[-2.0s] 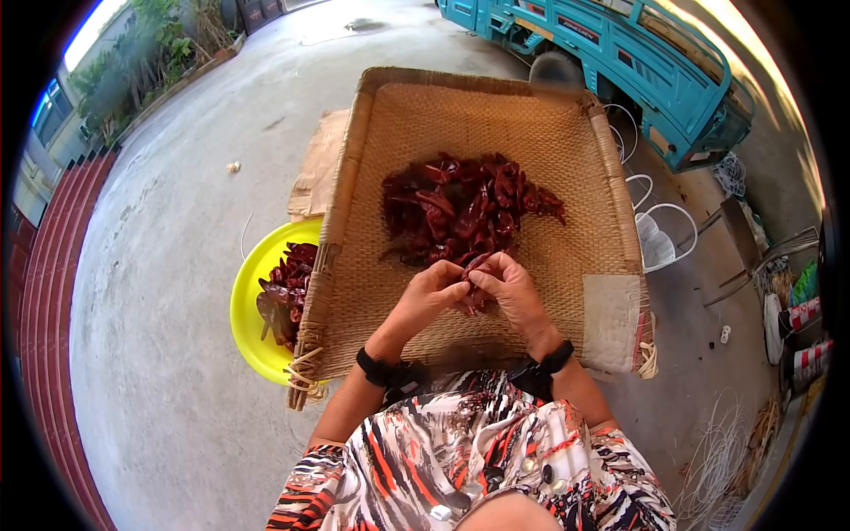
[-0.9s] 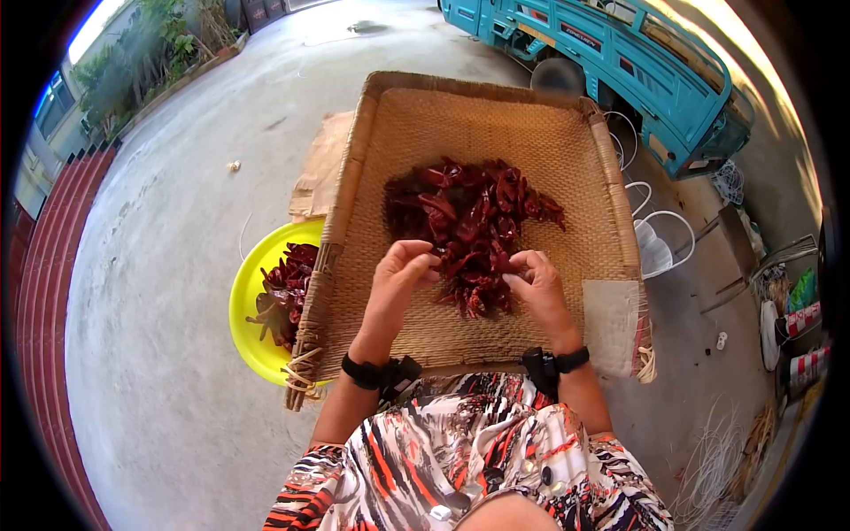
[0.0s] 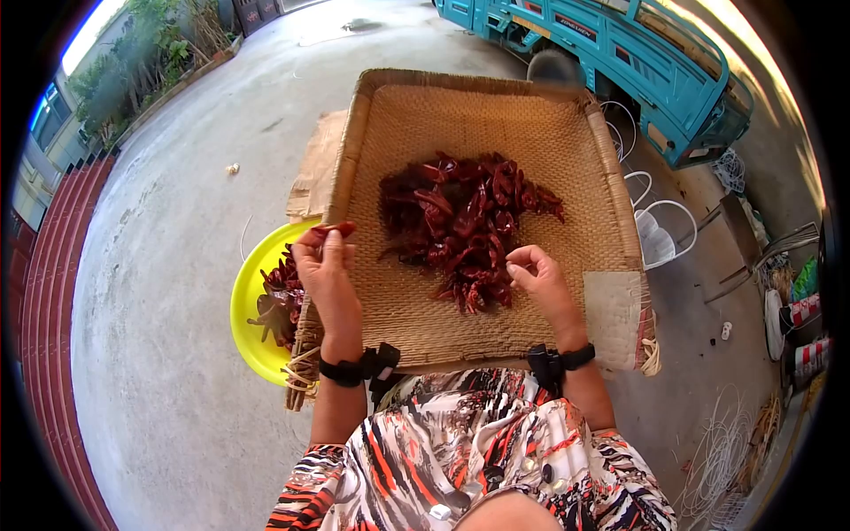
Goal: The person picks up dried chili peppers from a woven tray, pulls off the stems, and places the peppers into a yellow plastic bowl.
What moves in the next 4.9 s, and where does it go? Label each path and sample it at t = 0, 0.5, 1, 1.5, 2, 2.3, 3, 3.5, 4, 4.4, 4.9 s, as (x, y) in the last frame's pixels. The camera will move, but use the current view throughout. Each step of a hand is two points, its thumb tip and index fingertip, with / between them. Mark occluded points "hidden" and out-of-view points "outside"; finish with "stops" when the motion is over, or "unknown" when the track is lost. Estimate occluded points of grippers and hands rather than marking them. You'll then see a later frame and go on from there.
dried red chili pepper: hidden hidden hidden hidden hidden (501, 283) (466, 292) (455, 262) hidden hidden hidden
dried red chili pepper: hidden hidden hidden hidden hidden hidden hidden hidden (474, 294) (460, 281) (444, 254)
left hand: (333, 232)/(324, 229) (401, 246)/(401, 232) (475, 284)/(473, 278) (467, 279)/(467, 278) (303, 238)/(286, 229) (399, 254)/(391, 239) (460, 283)/(456, 285) (430, 253)/(435, 258) (295, 237)/(287, 229) (470, 286)/(463, 275) (414, 245)/(420, 248)
right hand: (511, 267)/(508, 259) (491, 282)/(491, 269) (490, 276)/(486, 269) (484, 279)/(480, 274) (518, 265)/(519, 258) (497, 297)/(505, 278) (473, 306)/(475, 283) (484, 286)/(486, 271) (483, 297)/(474, 285) (473, 292)/(472, 285) (498, 264)/(498, 261)

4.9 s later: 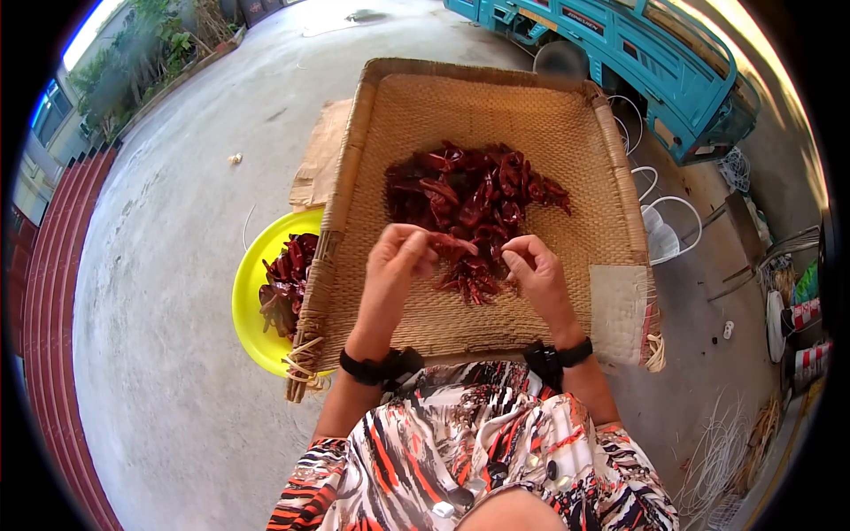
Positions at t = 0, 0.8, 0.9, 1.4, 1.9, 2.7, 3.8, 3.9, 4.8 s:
dried red chili pepper: hidden (472, 271) (472, 273) (319, 213) hidden hidden hidden hidden hidden
dried red chili pepper: hidden hidden hidden hidden (484, 284) (419, 230) hidden hidden hidden
left hand: (420, 234)/(426, 237) (468, 277)/(464, 265) (468, 279)/(465, 273) (305, 224)/(307, 220) (381, 226)/(385, 216) (398, 228)/(400, 223) (457, 268)/(457, 264) (459, 270)/(458, 271) (381, 229)/(383, 217)
right hand: (505, 255)/(505, 251) (485, 278)/(484, 275) (485, 279)/(481, 277) (481, 299)/(483, 286) (486, 291)/(486, 279) (476, 297)/(470, 282) (490, 268)/(482, 264) (492, 269)/(484, 265) (486, 275)/(483, 260)

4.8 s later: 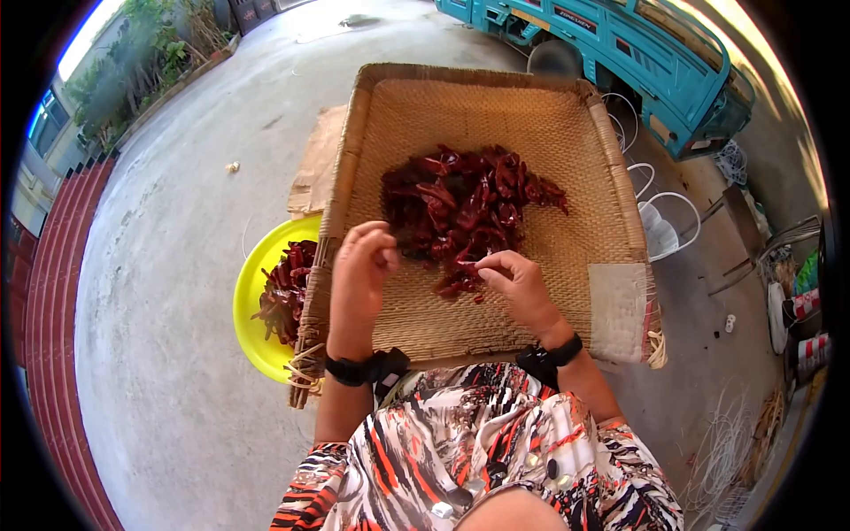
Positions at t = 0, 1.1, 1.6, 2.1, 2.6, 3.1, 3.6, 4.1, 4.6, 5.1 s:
dried red chili pepper: hidden hidden (452, 277) (463, 269) (365, 219) hidden hidden hidden hidden hidden
dried red chili pepper: hidden hidden hidden hidden hidden (471, 283) (467, 277) (362, 225) hidden hidden
dried red chili pepper: hidden hidden hidden hidden (450, 296) (450, 296) (450, 296) (450, 296) (447, 290) (454, 275)
left hand: (378, 234)/(380, 222) (284, 239)/(282, 234) (438, 260)/(441, 251) (457, 272)/(453, 266) (353, 223)/(360, 221) (390, 239)/(387, 225) (460, 269)/(457, 267) (353, 227)/(352, 226) (413, 248)/(411, 236) (449, 276)/(440, 266)
right hand: (484, 277)/(481, 262) (513, 257)/(511, 248) (466, 283)/(455, 269) (466, 278)/(468, 262) (471, 290)/(469, 278) (472, 289)/(471, 283) (474, 270)/(473, 268) (484, 280)/(485, 266) (449, 301)/(446, 282) (449, 285)/(447, 275)

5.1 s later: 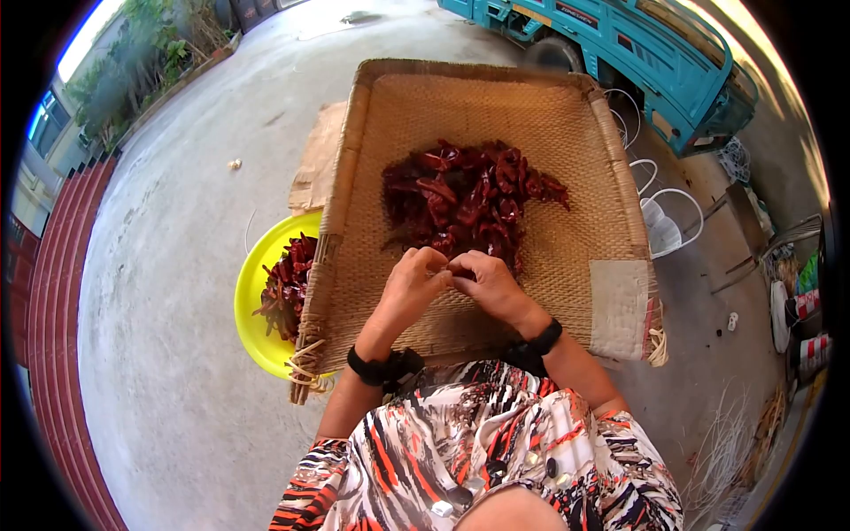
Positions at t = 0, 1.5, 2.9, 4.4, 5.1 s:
left hand: (449, 272)/(440, 262) (448, 264)/(447, 253) (322, 227)/(313, 214) (425, 243)/(427, 237) (468, 269)/(465, 261)
right hand: (449, 281)/(448, 270) (506, 269)/(512, 254) (490, 264)/(489, 252) (499, 261)/(495, 248) (493, 256)/(484, 252)

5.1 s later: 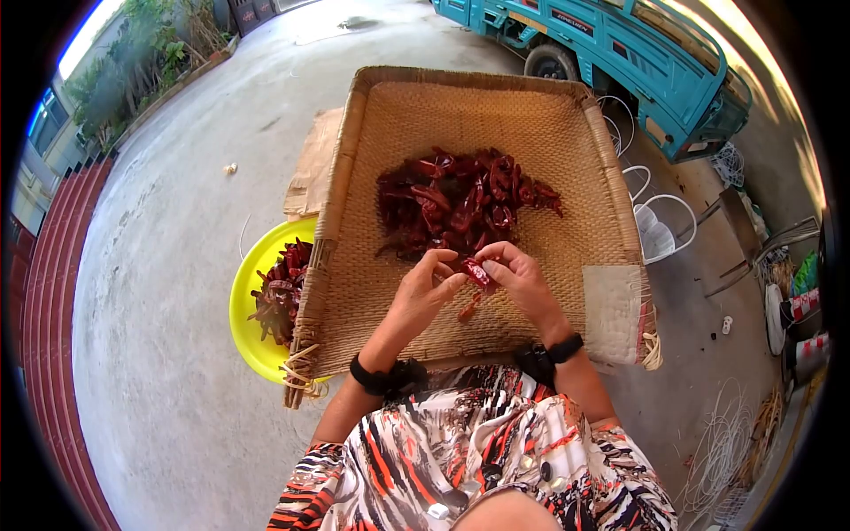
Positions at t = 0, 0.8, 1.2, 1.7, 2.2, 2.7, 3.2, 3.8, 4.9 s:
dried red chili pepper: (477, 272) (247, 233) hidden hidden hidden hidden hidden hidden hidden
dried red chili pepper: (469, 311) (469, 307) (467, 295) (457, 279) hidden hidden hidden hidden hidden
dried red chili pepper: hidden hidden hidden hidden (496, 263) (486, 265) (464, 282) (278, 226) hidden
left hand: (462, 275)/(459, 267) (250, 248)/(268, 242) (399, 247)/(395, 235) (443, 267)/(442, 270) (259, 244)/(246, 239) (447, 270)/(446, 253) (457, 268)/(459, 273) (280, 237)/(276, 230) (429, 252)/(432, 259)
right hand: (487, 262)/(478, 258) (469, 314)/(464, 300) (466, 302)/(464, 296) (477, 276)/(476, 271) (493, 269)/(493, 255) (493, 267)/(496, 263) (472, 293)/(472, 285) (477, 263)/(478, 245) (471, 277)/(461, 270)

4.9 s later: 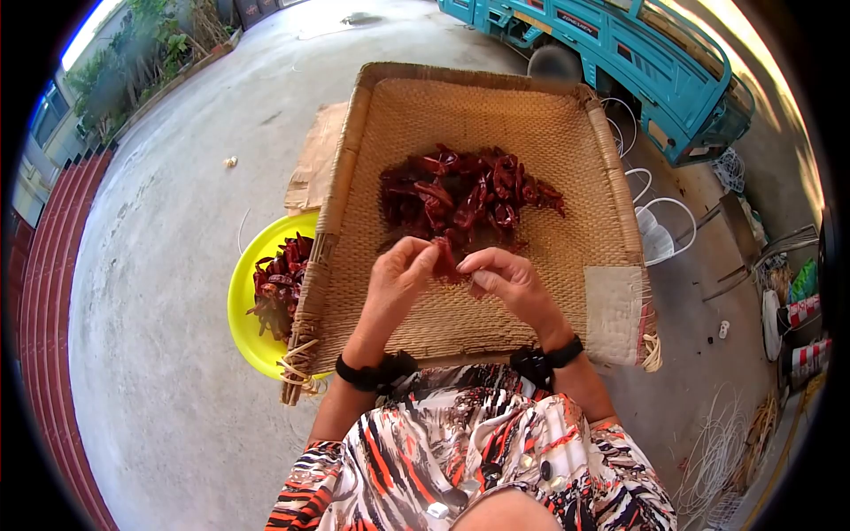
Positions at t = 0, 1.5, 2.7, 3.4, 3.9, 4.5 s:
dried red chili pepper: hidden hidden (474, 267) (474, 267) (476, 269) (458, 275)
left hand: (433, 249)/(436, 256) (451, 282)/(446, 270) (429, 257)/(427, 240) (412, 239)/(416, 245) (258, 239)/(274, 227) (451, 270)/(449, 272)
right hand: (475, 275)/(465, 267) (476, 272)/(478, 266) (489, 279)/(487, 268) (493, 265)/(491, 254) (488, 273)/(494, 267) (471, 285)/(473, 280)

